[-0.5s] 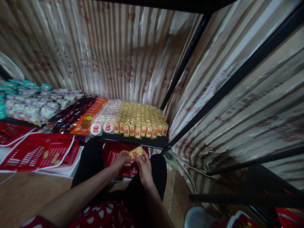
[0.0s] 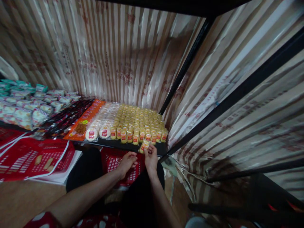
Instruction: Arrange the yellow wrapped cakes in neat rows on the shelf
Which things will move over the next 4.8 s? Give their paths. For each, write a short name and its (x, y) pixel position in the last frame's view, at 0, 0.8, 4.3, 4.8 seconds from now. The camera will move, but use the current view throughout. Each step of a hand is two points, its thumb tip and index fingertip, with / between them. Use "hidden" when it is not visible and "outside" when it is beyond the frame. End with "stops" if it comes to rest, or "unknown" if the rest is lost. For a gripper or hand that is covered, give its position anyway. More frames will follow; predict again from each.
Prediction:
yellow wrapped cake with red label: (144, 147) (143, 141) stops
left hand: (136, 159)/(136, 155) (136, 149)/(139, 145) unknown
right hand: (146, 149)/(149, 145) (144, 142)/(144, 142) (132, 181)/(130, 179) (132, 181)/(130, 179)

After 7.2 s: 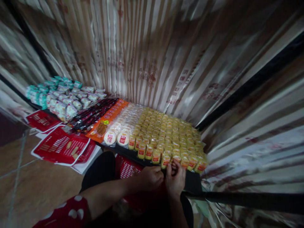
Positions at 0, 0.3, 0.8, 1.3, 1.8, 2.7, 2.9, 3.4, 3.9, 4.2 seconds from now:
left hand: (162, 179)/(160, 180) (137, 177)/(136, 179) (108, 170)/(110, 160) (116, 173)/(121, 170) (134, 155)/(135, 148) (130, 151)/(135, 147) (130, 151)/(135, 149) (131, 151)/(135, 149) (136, 154)/(140, 151) (135, 153)/(140, 150)
right hand: (169, 165)/(172, 161) (163, 163)/(166, 162) (153, 157)/(163, 150) (152, 152)/(162, 145) (145, 155)/(145, 147) (135, 137)/(134, 131) (137, 133)/(136, 129) (139, 157)/(137, 151) (141, 161)/(140, 151) (142, 161)/(141, 151)

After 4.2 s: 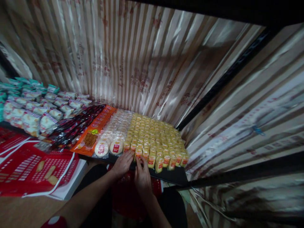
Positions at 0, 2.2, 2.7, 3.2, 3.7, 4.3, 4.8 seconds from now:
left hand: (131, 160)/(135, 156) (138, 166)/(143, 163) (137, 165)/(142, 162) unknown

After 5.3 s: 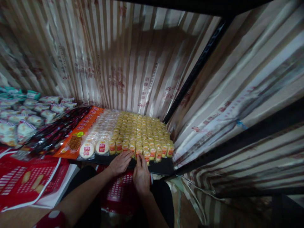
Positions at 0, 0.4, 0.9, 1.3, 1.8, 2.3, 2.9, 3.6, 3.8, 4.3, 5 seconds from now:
left hand: (128, 162)/(133, 159) (132, 168)/(135, 166) (136, 168)/(139, 166) (136, 166)/(139, 165) (136, 168)/(139, 164) (135, 166)/(140, 164) (135, 168)/(138, 167) (142, 168)/(146, 166) (142, 168)/(146, 167) (146, 170)/(149, 169) (150, 134)/(151, 135)
right hand: (138, 167)/(137, 156) (141, 165)/(137, 156) (142, 155)/(140, 149) (139, 141)/(138, 136) (136, 131)/(136, 129) (148, 157)/(151, 152) (146, 160)/(149, 156) (155, 164)/(153, 154) (155, 164)/(152, 153) (154, 167)/(151, 154) (154, 167)/(152, 154)

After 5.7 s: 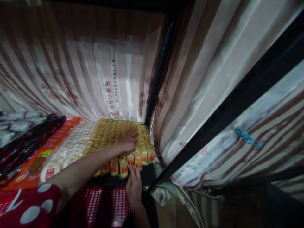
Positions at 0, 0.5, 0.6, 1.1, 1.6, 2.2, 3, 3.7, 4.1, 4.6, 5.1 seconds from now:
left hand: (136, 141)/(138, 136) (136, 150)/(137, 145) (136, 150)/(137, 144) (140, 144)/(138, 137) (139, 139)/(137, 133) (149, 144)/(146, 137) (154, 141)/(149, 134) (117, 211)/(129, 213) outside/(117, 214) (97, 220)/(106, 213) (96, 203)/(94, 209)
right hand: (132, 177)/(129, 163) (139, 175)/(137, 163) (139, 176)/(136, 163) (144, 171)/(146, 159) (139, 167)/(144, 157) (138, 166)/(143, 156) (137, 166)/(143, 156) (144, 178)/(144, 169) (126, 184)/(126, 174) (111, 178)/(118, 167) (117, 173)/(124, 163)

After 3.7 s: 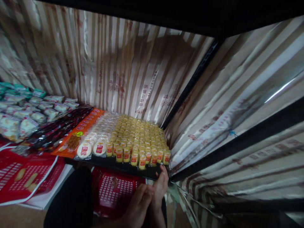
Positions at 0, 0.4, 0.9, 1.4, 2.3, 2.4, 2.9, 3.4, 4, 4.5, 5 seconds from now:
yellow wrapped cake with red label: (142, 162) (142, 162) (141, 159) (141, 160) (162, 162) stops
left hand: (149, 190)/(155, 195) (137, 202)/(142, 194) (131, 192)/(134, 190) (128, 181)/(123, 185) (159, 173)/(160, 167) (159, 173)/(161, 166) (158, 172)/(161, 169) (127, 172)/(132, 167) (127, 171)/(132, 164) (127, 168)/(132, 160) (128, 169)/(133, 159)
right hand: (164, 173)/(162, 166) (151, 173)/(148, 166) (138, 166)/(141, 159) (139, 164)/(145, 157) (162, 166)/(168, 160) (162, 166)/(167, 160) (160, 169)/(165, 161) (148, 169)/(149, 162) (135, 164)/(136, 156) stops

